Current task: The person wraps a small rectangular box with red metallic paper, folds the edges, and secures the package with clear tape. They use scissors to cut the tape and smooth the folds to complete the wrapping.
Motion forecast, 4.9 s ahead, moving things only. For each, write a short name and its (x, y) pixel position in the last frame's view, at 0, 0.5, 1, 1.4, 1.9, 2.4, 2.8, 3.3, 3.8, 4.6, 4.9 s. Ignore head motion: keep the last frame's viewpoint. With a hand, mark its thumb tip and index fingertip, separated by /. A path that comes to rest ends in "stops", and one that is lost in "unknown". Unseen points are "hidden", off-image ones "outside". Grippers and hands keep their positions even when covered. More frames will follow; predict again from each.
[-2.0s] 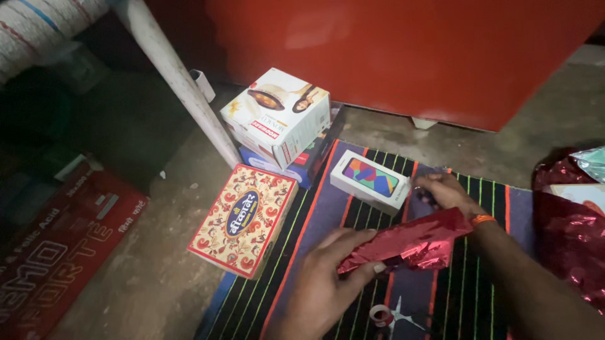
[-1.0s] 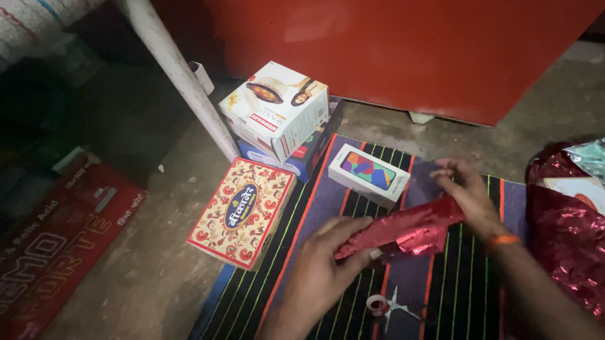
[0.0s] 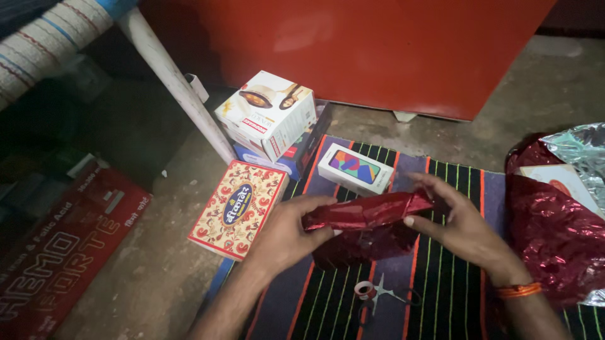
box wrapped in red metallic paper: (367, 228) (363, 229) (366, 231) (367, 232) (367, 231) (369, 232) (370, 234) (369, 234) (370, 235) (383, 235) (386, 237)
left hand: (332, 234)/(332, 203) (327, 231)/(333, 206) (325, 216)/(334, 203) (326, 219)/(333, 208) (339, 225)/(342, 206) (341, 221)/(344, 214) (355, 236)/(356, 219) (352, 236)/(354, 222) (356, 233)/(354, 221) (374, 238)/(385, 226) (372, 239)/(387, 225)
right hand: (404, 222)/(405, 174) (406, 228)/(395, 193) (402, 229)/(393, 202) (410, 219)/(398, 202) (405, 206)/(399, 201) (396, 222)/(389, 207) (391, 218)/(386, 214) (391, 216)/(389, 214) (391, 213)/(387, 209) stops

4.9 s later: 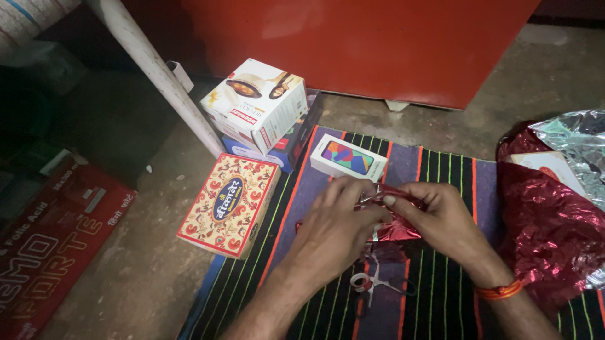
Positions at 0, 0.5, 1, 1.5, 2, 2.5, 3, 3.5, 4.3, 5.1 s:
left hand: (370, 232)/(385, 218) (372, 233)/(379, 223) (372, 232)/(385, 222) (369, 225)/(380, 225) (379, 220)/(390, 211) (369, 228)/(378, 215) (371, 234)/(385, 222) (373, 228)/(384, 213) (363, 235)/(377, 218) (370, 230)/(377, 223)
right hand: (390, 202)/(383, 200) (390, 202)/(382, 200) (389, 199)/(384, 198) (388, 198)/(382, 200) (394, 199)/(382, 194) (387, 200)/(383, 203) (389, 200)/(382, 202) (390, 200)/(383, 201) (389, 200)/(384, 204) (387, 221)/(378, 177)

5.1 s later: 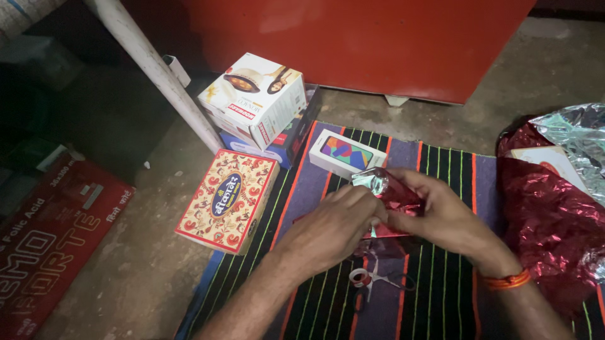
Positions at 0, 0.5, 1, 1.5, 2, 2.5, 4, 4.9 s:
box wrapped in red metallic paper: (379, 227) (380, 229) (381, 230) (379, 231) (368, 227) (359, 223) (362, 223) (365, 227)
left hand: (368, 225)/(375, 218) (375, 226)/(374, 216) (374, 230)/(374, 219) (381, 226)/(382, 213) (370, 199)/(350, 157) (334, 231)/(324, 208) (328, 210)/(334, 205) (327, 219)/(332, 198)
right hand: (385, 216)/(377, 172) (382, 210)/(377, 177) (383, 211)/(377, 179) (380, 213)/(376, 179) (380, 212)/(377, 177) (383, 207)/(381, 171) (412, 211)/(401, 189) (406, 206)/(396, 188)

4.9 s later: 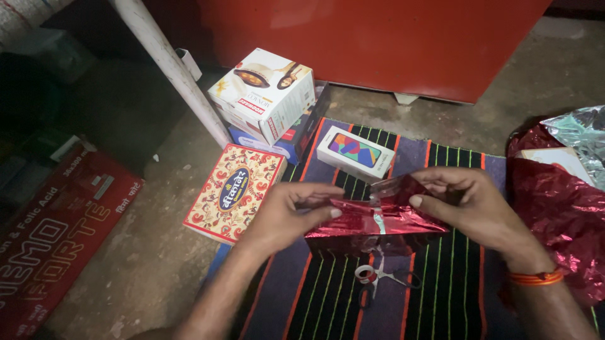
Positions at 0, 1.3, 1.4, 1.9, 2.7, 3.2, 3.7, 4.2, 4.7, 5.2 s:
left hand: (335, 213)/(340, 192) (324, 208)/(331, 198) (327, 207)/(334, 197) (325, 218)/(326, 207) (345, 215)/(341, 203) (346, 213)/(345, 182) (344, 210)/(348, 194) (349, 213)/(353, 199) (376, 216)/(365, 183) (372, 212)/(367, 198)
right hand: (415, 202)/(405, 184) (424, 197)/(412, 194) (422, 196)/(412, 194) (422, 193)/(408, 193) (407, 199)/(403, 186) (408, 199)/(401, 172) (405, 206)/(397, 183) (406, 201)/(400, 194) (398, 203)/(392, 193) (400, 204)/(394, 192)

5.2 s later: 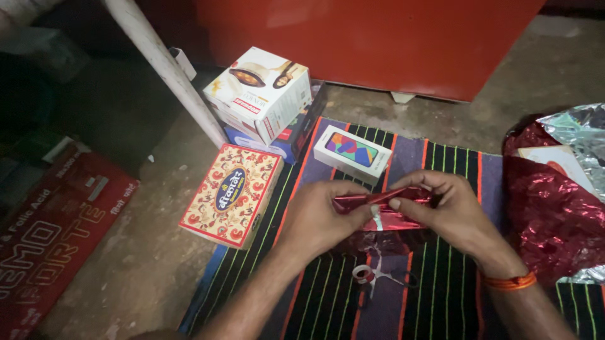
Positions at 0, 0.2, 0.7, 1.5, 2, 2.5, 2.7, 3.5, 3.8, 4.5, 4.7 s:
box wrapped in red metallic paper: (375, 222) (375, 222) (377, 220) (382, 220) (383, 220) (384, 221) (384, 220) (384, 220) (384, 221) stops
left hand: (370, 213)/(366, 199) (377, 202)/(372, 186) (373, 199)/(375, 194) (378, 203)/(378, 193) (380, 202)/(380, 192) (386, 208)/(382, 191) (384, 198)/(384, 188) (380, 200)/(381, 189) (375, 205)/(379, 192) (389, 230)/(395, 205) (388, 231)/(390, 210)
right hand: (398, 204)/(392, 193) (396, 203)/(390, 193) (408, 194)/(401, 186) (413, 198)/(407, 186) (418, 201)/(412, 186) (422, 194)/(415, 183) (420, 197)/(414, 184) (411, 201)/(404, 185) (415, 204)/(406, 195) (421, 214)/(407, 206) (424, 218)/(407, 209)

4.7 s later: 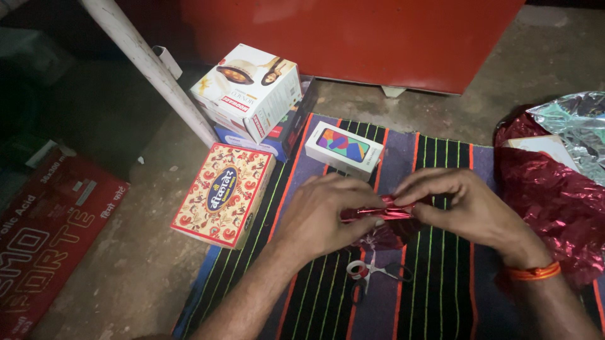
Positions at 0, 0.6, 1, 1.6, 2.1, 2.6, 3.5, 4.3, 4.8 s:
left hand: (377, 227)/(379, 206) (378, 227)/(375, 216) (380, 228)/(374, 218) (378, 231)/(369, 220) (378, 231)/(368, 222) (380, 241)/(371, 220) (379, 238)/(374, 216) (364, 241)/(378, 204) (365, 241)/(364, 227)
right hand: (413, 214)/(396, 205) (425, 207)/(406, 197) (400, 206)/(387, 195) (417, 198)/(393, 192) (403, 212)/(388, 194) (401, 212)/(385, 200) (402, 213)/(385, 188) stops

